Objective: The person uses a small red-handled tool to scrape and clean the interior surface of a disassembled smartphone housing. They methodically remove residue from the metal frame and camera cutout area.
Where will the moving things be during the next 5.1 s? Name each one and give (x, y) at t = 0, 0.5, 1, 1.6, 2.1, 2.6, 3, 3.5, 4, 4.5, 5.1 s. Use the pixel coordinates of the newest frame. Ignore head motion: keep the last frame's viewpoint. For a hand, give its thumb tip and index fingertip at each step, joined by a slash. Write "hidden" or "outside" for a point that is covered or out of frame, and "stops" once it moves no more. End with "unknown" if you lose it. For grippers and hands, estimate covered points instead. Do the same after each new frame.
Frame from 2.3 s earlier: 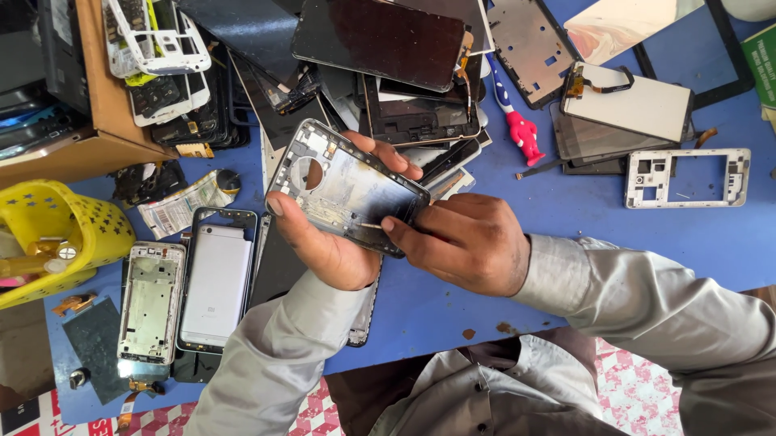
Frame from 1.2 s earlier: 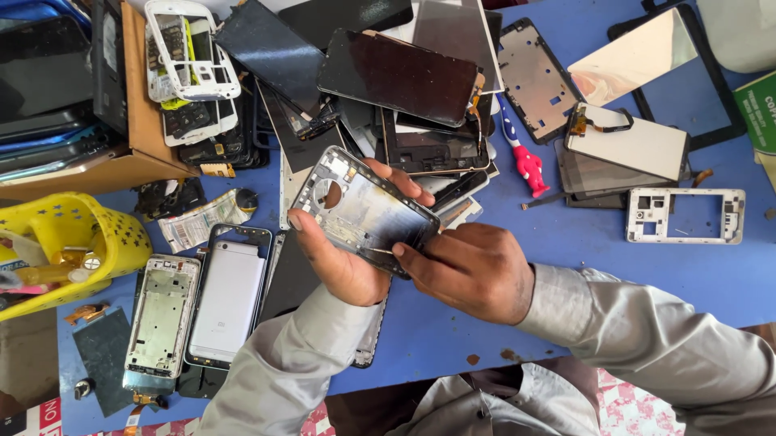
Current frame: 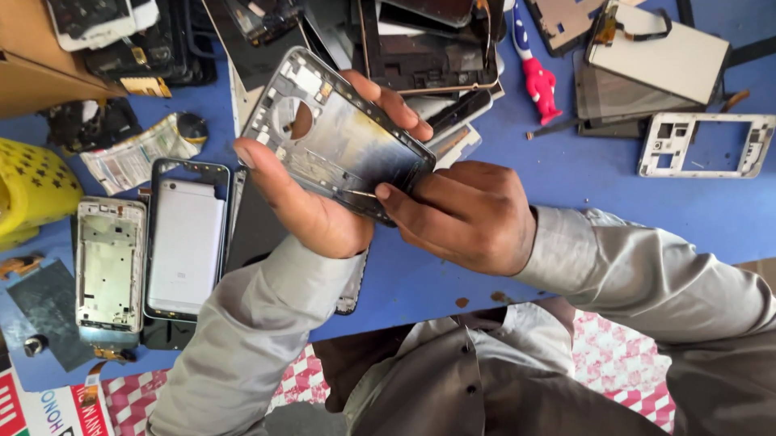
small thin metal scraping tool: (370, 195) (369, 190) (372, 186) (370, 192) (375, 188) (373, 193) (379, 180) (376, 189) (372, 197) (372, 199) (378, 186)
left hand: (218, 146)/(364, 111) (219, 147)/(363, 110) (211, 143)/(357, 105) (213, 141)/(353, 98) (222, 140)/(359, 99) (224, 140)/(361, 99) (223, 141)/(358, 107) (219, 137)/(363, 106) (212, 138)/(358, 109) (221, 138)/(363, 102) (219, 137)/(359, 99)

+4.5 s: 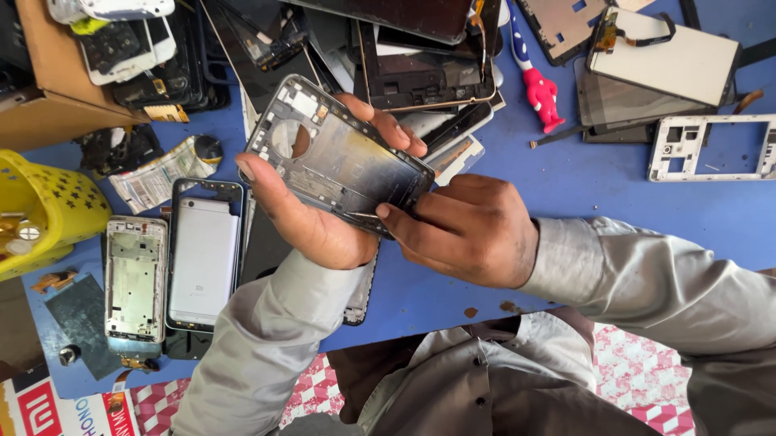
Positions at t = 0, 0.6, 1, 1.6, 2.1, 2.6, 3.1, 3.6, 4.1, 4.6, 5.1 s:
small thin metal scraping tool: (371, 216) (376, 203) (373, 206) (376, 204) (379, 198) (372, 218) (378, 217) stops
left hand: (225, 165)/(358, 125) (223, 165)/(354, 122) (221, 163)/(355, 121) (227, 162)/(358, 121) (221, 169)/(357, 122) (220, 168)/(356, 119) (216, 169)/(353, 114) (214, 170)/(352, 117) (211, 173)/(349, 115) (206, 180)/(347, 116) (206, 180)/(349, 117)

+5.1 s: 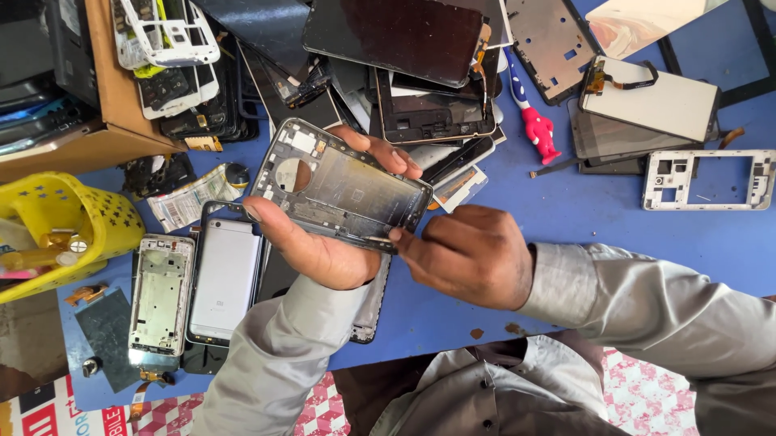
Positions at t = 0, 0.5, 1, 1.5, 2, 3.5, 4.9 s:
gray smartphone housing with round camera cutout: (341, 187) (342, 189) (341, 189) (345, 189) (342, 190) (330, 186) (320, 186)
left hand: (238, 207)/(358, 157) (242, 206)/(357, 154) (241, 207)/(358, 156) (245, 208)/(363, 155) (239, 210)/(360, 159) (226, 211)/(346, 163) (209, 209)/(341, 172)

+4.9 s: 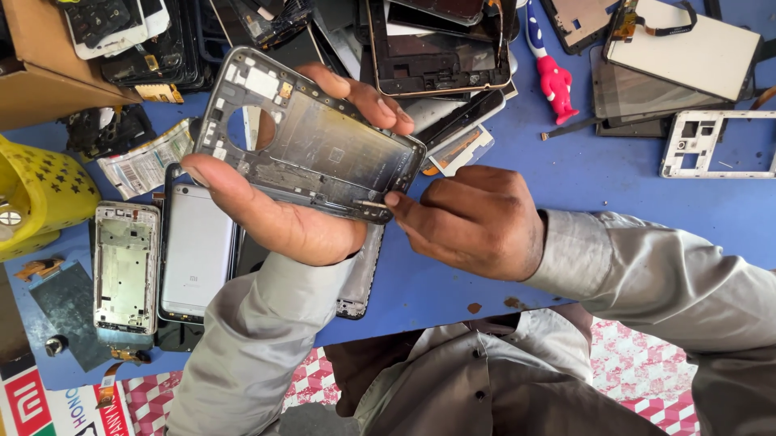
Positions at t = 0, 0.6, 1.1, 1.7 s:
small thin metal scraping tool: (380, 205) (385, 196) (389, 191) (380, 202)

